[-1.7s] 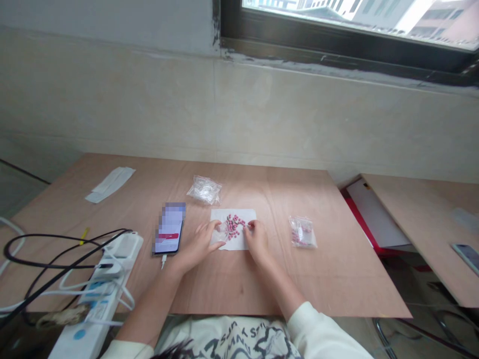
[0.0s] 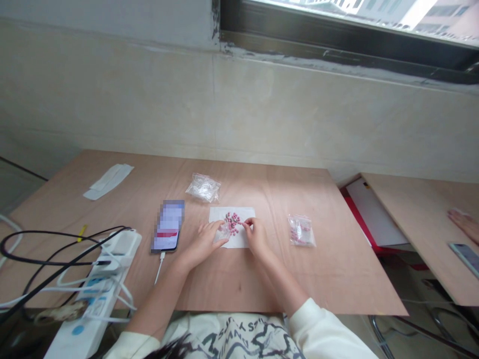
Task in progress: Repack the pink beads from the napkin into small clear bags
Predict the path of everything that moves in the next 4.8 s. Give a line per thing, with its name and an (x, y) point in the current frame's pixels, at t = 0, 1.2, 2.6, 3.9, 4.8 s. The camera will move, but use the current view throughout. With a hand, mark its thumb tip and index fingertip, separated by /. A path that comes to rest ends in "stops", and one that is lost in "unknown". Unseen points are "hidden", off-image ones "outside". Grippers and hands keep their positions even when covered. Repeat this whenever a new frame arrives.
right hand: (243, 223)/(242, 225) (240, 223)/(239, 224) (240, 220)/(239, 217) (240, 221)/(237, 216) (237, 221)/(234, 221)

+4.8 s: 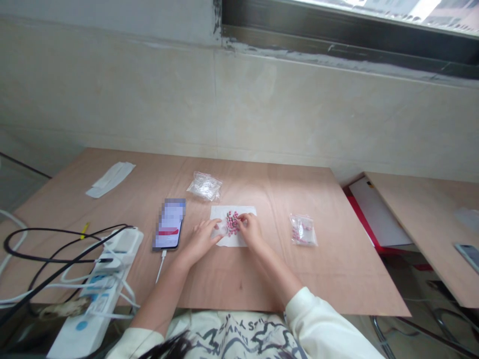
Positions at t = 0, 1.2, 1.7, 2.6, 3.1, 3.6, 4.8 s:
small clear zip bag: (221, 228) (220, 227) (223, 223) (229, 238) (230, 231) (230, 240) (233, 240)
left hand: (221, 235)/(222, 223) (221, 235)/(222, 222) (225, 229)/(225, 218) (224, 227)/(223, 221) (222, 217)/(223, 221) (226, 227)/(228, 230) (226, 232)/(227, 233)
right hand: (238, 221)/(235, 221) (237, 221)/(237, 220) (233, 224)/(232, 224) (242, 228)/(241, 227) (243, 220)/(244, 220) (237, 229)/(237, 232) (243, 230)/(247, 233)

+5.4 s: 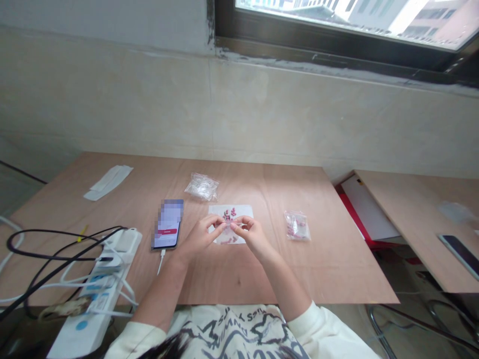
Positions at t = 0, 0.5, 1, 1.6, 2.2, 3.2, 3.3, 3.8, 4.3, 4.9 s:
small clear zip bag: (228, 232) (228, 240) (228, 235) (281, 214) (295, 223) (299, 227) stops
small clear zip bag: hidden hidden hidden hidden hidden (229, 231) (225, 240) (219, 243) (219, 254) (220, 243)
left hand: (226, 225)/(227, 230) (224, 232)/(225, 236) (221, 228)/(222, 230) (214, 225)/(218, 223) (206, 213)/(209, 210) (225, 241)/(231, 238) (225, 241)/(227, 244) (220, 240)/(215, 246) (226, 242)/(221, 252) (223, 241)/(218, 246)
right hand: (231, 225)/(233, 227) (230, 232)/(235, 235) (234, 226)/(237, 229) (282, 213)/(282, 217) (304, 215)/(308, 211) (235, 225)/(227, 232) (228, 232)/(220, 242) (218, 239)/(217, 243) (216, 252)/(214, 256) (219, 234)/(219, 244)

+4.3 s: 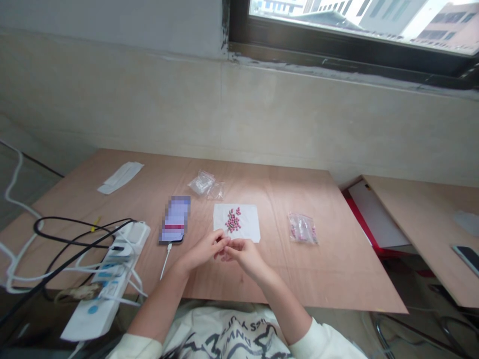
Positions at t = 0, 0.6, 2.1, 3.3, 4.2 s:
small clear zip bag: (224, 249) (225, 239) (225, 242) (227, 238) (227, 235)
right hand: (222, 247)/(219, 251) (225, 230)/(224, 240) (227, 233)/(230, 237) stops

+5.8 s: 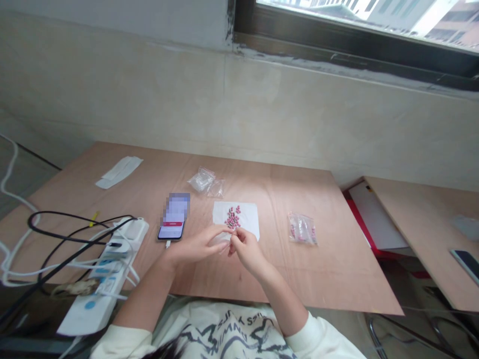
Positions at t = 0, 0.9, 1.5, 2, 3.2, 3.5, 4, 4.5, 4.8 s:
small clear zip bag: (224, 239) (223, 229) (223, 221) stops
left hand: (222, 247)/(234, 232) (228, 237)/(227, 220) (228, 228)/(226, 213) (227, 224)/(226, 211) (220, 225)/(220, 210) stops
right hand: (231, 237)/(233, 242) (242, 224)/(240, 225) (242, 213)/(240, 211) (230, 215)/(227, 217) (239, 212)/(238, 211) (237, 211)/(236, 210) (238, 211)/(237, 212) (235, 214)/(234, 217) (236, 214)/(234, 216)

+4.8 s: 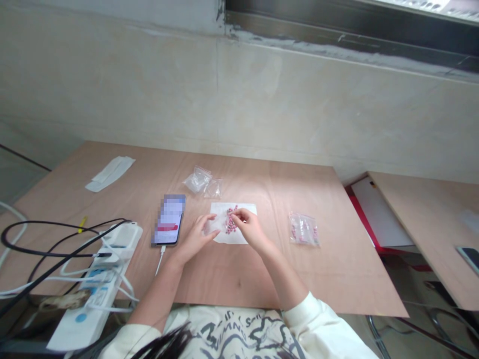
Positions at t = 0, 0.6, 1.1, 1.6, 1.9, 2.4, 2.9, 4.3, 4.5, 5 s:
right hand: (233, 218)/(231, 220) (238, 228)/(236, 227) (232, 222)/(230, 221) (235, 232)/(233, 230) (233, 224)/(233, 224) (238, 229)/(236, 227) (227, 224)/(226, 224) (236, 213)/(235, 214) (234, 215)/(234, 217) (228, 228)/(227, 228)

